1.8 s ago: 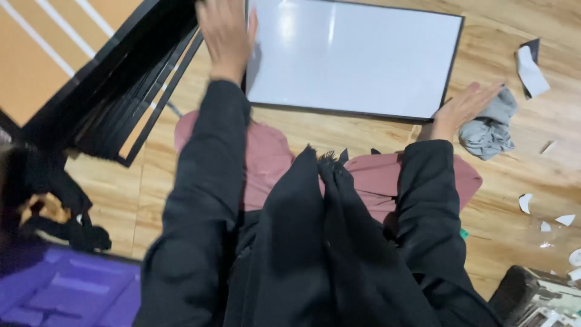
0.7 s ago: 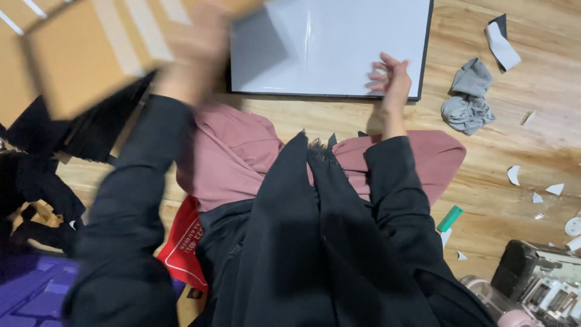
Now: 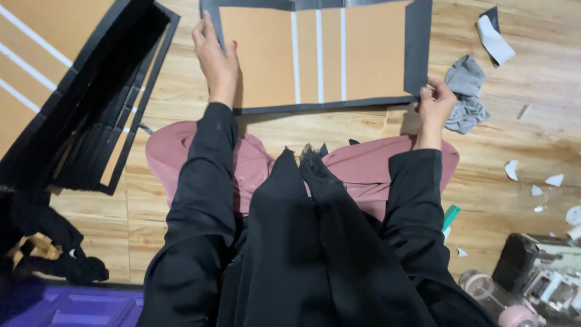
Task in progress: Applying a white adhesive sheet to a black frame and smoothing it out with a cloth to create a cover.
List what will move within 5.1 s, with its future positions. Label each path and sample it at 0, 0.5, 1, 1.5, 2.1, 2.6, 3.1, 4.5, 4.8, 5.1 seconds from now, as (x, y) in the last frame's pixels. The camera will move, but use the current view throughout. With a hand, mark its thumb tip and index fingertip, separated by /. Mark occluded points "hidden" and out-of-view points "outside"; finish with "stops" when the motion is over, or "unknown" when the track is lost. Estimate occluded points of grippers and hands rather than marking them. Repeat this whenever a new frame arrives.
tan cardboard cover with black border: (320, 55) (312, 53) (309, 48) (305, 54) stops
white adhesive sheet: hidden hidden hidden hidden (310, 55) (303, 69) (287, 66) (301, 80) (294, 78) (315, 78)
left hand: (230, 43)/(203, 15) (227, 46)/(195, 28) (246, 32)/outside (231, 21)/outside (273, 57)/(288, 26) (265, 63)/(276, 58) (264, 87)/(268, 94) (214, 35)/(206, 11) (196, 34)/(196, 31) (191, 44)/(189, 47)
right hand: (424, 89)/(425, 78) (417, 69)/(422, 64) unknown

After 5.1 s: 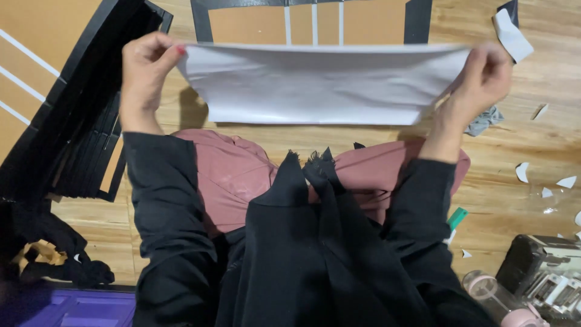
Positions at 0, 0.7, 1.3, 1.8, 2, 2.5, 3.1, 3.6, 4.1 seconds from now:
white adhesive sheet: (320, 84) (312, 57) (311, 56) (311, 56) (311, 56) (310, 57) (311, 57) (312, 55) (316, 54)
left hand: (185, 47)/(183, 50) (206, 14)/(199, 29) (206, 12)/(198, 26) (208, 14)/(198, 28) (207, 14)/(197, 29) (207, 13)/(196, 30) (208, 14)/(196, 30) (201, 11)/(189, 26) (304, 62)/(284, 19)
right hand: (478, 48)/(476, 52) outside/(429, 7) outside/(428, 5) outside/(429, 10) outside/(429, 11) (428, 0)/(428, 10) (431, 1)/(433, 5) (459, 2)/(449, 8) (307, 34)/(335, 1)

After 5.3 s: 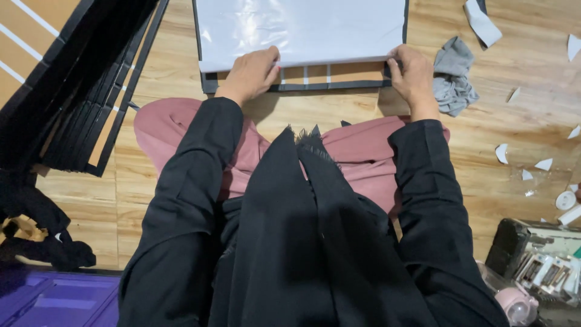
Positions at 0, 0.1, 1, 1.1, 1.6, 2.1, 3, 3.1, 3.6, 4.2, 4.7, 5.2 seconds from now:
left hand: (275, 65)/(272, 63) (273, 63)/(272, 62) (343, 96)/(356, 80) (342, 97)/(356, 79) (338, 100)/(353, 82) (324, 96)/(343, 76) (298, 29)/(289, 7) (299, 32)/(294, 0) (246, 21)/outside (270, 11)/outside outside (278, 31)/outside
right hand: (393, 58)/(392, 58) (392, 56)/(393, 59) (401, 64)/(395, 69) (400, 68)/(391, 72) (396, 76)/(388, 77) (397, 84)/(390, 83) (327, 39)/(341, 6) (300, 37)/(317, 2) (379, 41)/(406, 26) (343, 11)/outside outside (360, 22)/outside

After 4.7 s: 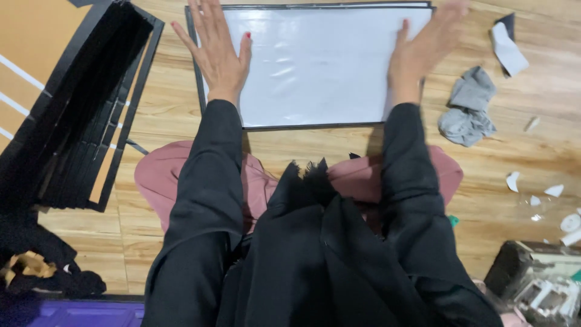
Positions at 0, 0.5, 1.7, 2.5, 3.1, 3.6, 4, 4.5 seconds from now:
grey cloth: (468, 107) (468, 107) (325, 81) (295, 58) (387, 36) (333, 63) (287, 43) (279, 85)
left hand: (255, 34)/(220, 3) (280, 72)/(268, 35) (220, 118)/(203, 54) (220, 125)/(193, 48) (219, 123)/(193, 47) (221, 121)/(196, 46) stops
right hand: (398, 26)/(445, 4) (370, 52)/(395, 24) (324, 76)/(321, 56) (270, 71)/(282, 39) (358, 74)/(356, 51) (339, 72)/(353, 37) (287, 53)/(276, 31) (281, 93)/(274, 67)

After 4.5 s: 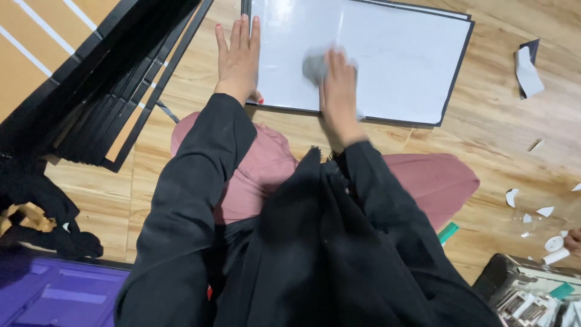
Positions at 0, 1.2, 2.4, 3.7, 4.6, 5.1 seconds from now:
grey cloth: (327, 71) (480, 47) (316, 22) (466, 90) (443, 94) (471, 82)
left hand: (259, 100)/(257, 19) (259, 99)/(255, 18) (259, 98)/(253, 15) (261, 93)/(254, 29) (268, 89)/(255, 27) (255, 38)/(244, 14)
right hand: (328, 79)/(327, 52) (519, 10)/(528, 4) (302, 19)/outside (464, 84)/(497, 68) (448, 97)/(456, 85) (498, 73)/(492, 69)

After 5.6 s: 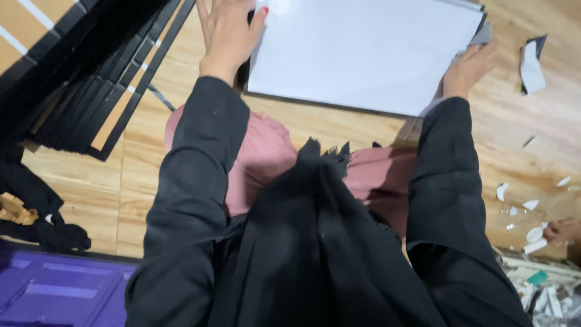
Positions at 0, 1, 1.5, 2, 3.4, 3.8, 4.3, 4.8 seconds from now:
grey cloth: (478, 38) (292, 18) (283, 109) outside (432, 24) (416, 59) (379, 24) outside
right hand: (482, 45)/(492, 34) (274, 37)/(272, 5) (281, 118)/(274, 108) (259, 11)/outside (427, 35)/(444, 12) (404, 69)/(405, 67) (368, 39)/(372, 24) outside

